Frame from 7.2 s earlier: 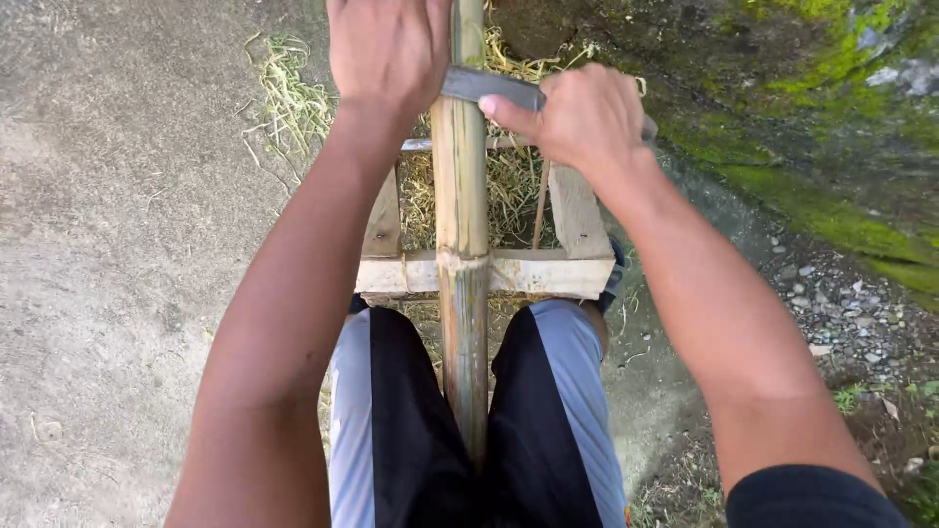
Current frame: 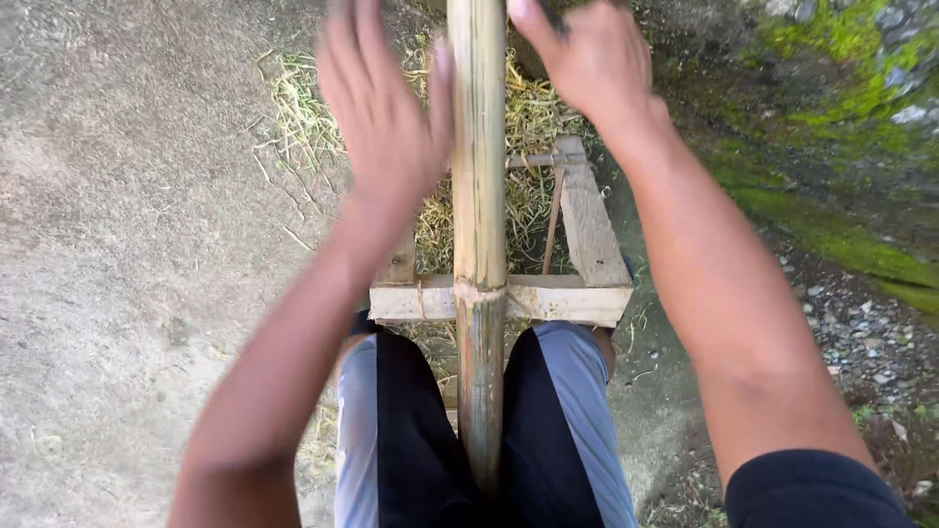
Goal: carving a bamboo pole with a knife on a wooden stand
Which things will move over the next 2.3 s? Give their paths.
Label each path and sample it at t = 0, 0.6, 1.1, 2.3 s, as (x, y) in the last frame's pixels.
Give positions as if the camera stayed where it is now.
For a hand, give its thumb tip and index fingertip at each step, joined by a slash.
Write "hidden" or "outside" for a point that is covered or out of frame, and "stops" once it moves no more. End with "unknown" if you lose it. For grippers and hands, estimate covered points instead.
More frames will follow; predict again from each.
steel knife: hidden (513, 24) (501, 59) (524, 132)
bamboo pole: (480, 220) (490, 220) (507, 203) (527, 227)
left hand: (447, 56)/(394, 15) (523, 296)/(452, 252) (542, 328)/(475, 283) (555, 304)/(504, 302)

